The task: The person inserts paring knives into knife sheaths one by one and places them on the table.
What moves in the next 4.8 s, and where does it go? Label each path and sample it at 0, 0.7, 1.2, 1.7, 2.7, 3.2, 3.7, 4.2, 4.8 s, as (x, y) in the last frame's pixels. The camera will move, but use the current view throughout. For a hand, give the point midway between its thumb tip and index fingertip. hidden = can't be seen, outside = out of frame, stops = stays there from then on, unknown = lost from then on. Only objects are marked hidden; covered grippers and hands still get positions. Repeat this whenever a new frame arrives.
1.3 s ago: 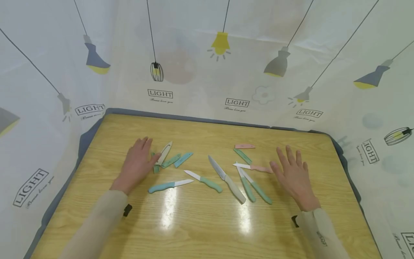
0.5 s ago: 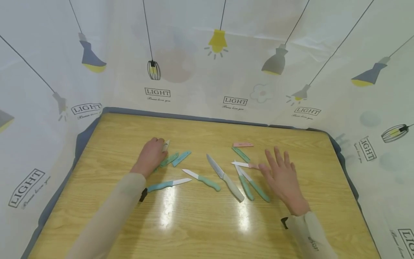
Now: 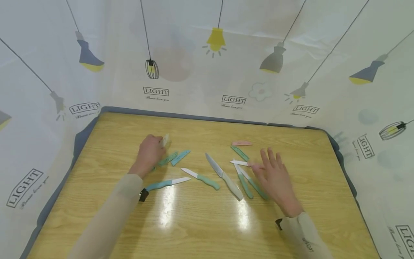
cream knife sheath: (164, 143) (167, 152) (167, 155) (174, 156) (176, 157) (177, 157) (179, 156) (181, 157) (185, 158)
left hand: (165, 144) (171, 146) (172, 148) (178, 148) (178, 149) (179, 148) (181, 147) (184, 148) (188, 149)
right hand: (256, 158) (233, 169) (226, 173) (227, 179) (230, 173) (225, 180) (224, 181) (225, 181) (221, 180)

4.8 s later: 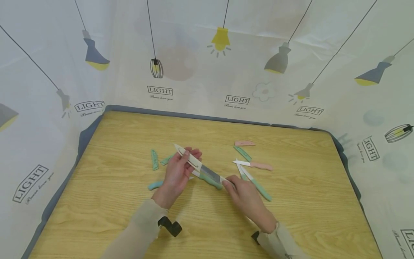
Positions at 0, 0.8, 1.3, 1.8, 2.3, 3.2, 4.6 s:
cream knife sheath: (189, 158) (192, 160) (194, 161) (195, 163) (197, 164) (203, 164) (286, 164)
cream-handled knife: (222, 181) (218, 179) (217, 178) (216, 176) (215, 176) (218, 178) (289, 180)
left hand: (191, 148) (195, 151) (196, 153) (198, 154) (200, 156) (205, 154) (164, 151)
right hand: (224, 180) (220, 179) (218, 177) (217, 177) (216, 176) (219, 177) (287, 181)

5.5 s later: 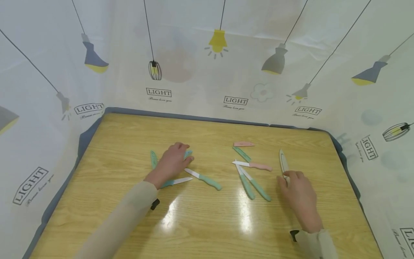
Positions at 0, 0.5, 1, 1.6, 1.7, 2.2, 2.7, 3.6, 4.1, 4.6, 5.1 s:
blue knife sheath: (188, 154) (188, 154) (193, 151) (186, 141) (182, 139) (160, 150) (134, 159) (122, 166) (123, 166) (132, 167) (136, 168)
blue-handled paring knife: (170, 183) (170, 183) (170, 183) (170, 183) (170, 183) (170, 183) (170, 183) (172, 180) (173, 185) (180, 186) (180, 188)
left hand: (192, 151) (192, 153) (189, 154) (190, 142) (188, 141) (170, 142) (151, 150) (139, 156) (142, 155) (150, 154) (152, 153)
right hand: (279, 174) (272, 175) (270, 174) (263, 173) (261, 172) (235, 170) (193, 176) (159, 185) (164, 196) (175, 202) (180, 189)

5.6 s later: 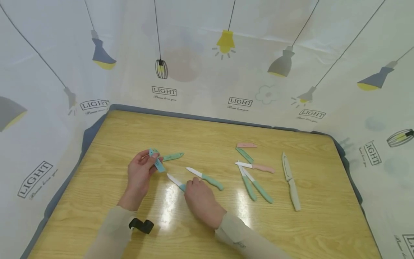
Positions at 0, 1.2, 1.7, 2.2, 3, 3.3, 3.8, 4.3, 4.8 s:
blue knife sheath: (157, 161) (168, 159) (178, 161) (187, 160) (195, 160) (196, 160) (198, 161) (200, 163) (203, 164)
blue-handled paring knife: (182, 187) (214, 184) (226, 183) (230, 180) (225, 182) (224, 182) (221, 182) (219, 181) (219, 180)
left hand: (158, 151) (169, 148) (180, 150) (188, 150) (194, 152) (195, 152) (198, 154) (200, 156) (203, 157)
right hand: (192, 188) (218, 187) (227, 185) (232, 181) (224, 182) (223, 182) (221, 182) (219, 181) (218, 180)

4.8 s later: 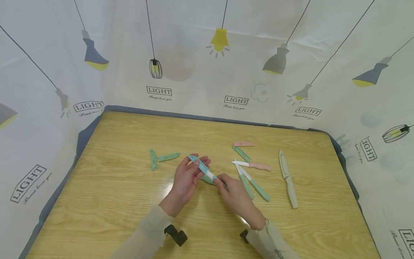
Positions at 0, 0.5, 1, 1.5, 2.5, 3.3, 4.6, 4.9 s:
blue knife sheath: (199, 164) (201, 165) (202, 165) (200, 163) (225, 161) (266, 161) (274, 165) (274, 164)
blue-handled paring knife: (215, 179) (215, 178) (214, 177) (211, 176) (235, 175) (272, 174) (278, 178) (278, 179)
left hand: (200, 156) (201, 157) (202, 158) (199, 154) (196, 156) (179, 155) (170, 154) (184, 150)
right hand: (215, 180) (215, 178) (213, 176) (211, 174) (234, 175) (269, 175) (276, 181) (277, 173)

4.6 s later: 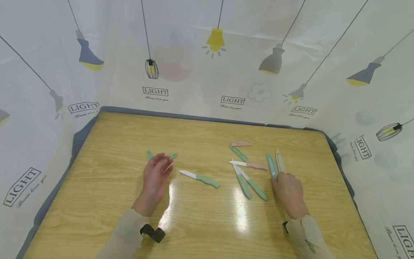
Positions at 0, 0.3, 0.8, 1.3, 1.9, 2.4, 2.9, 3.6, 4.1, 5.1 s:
pink knife sheath: (241, 144) (241, 144) (241, 144) (241, 144) hidden hidden hidden hidden (210, 139) (191, 158)
left hand: (168, 155) (181, 150) (213, 144) (237, 150) (248, 144) (246, 144) (239, 148) (227, 138) (213, 132) (192, 147)
right hand: (273, 180) (274, 172) (271, 172) (272, 174) (269, 176) (266, 175) (265, 175) (264, 175) (259, 174) (256, 165)

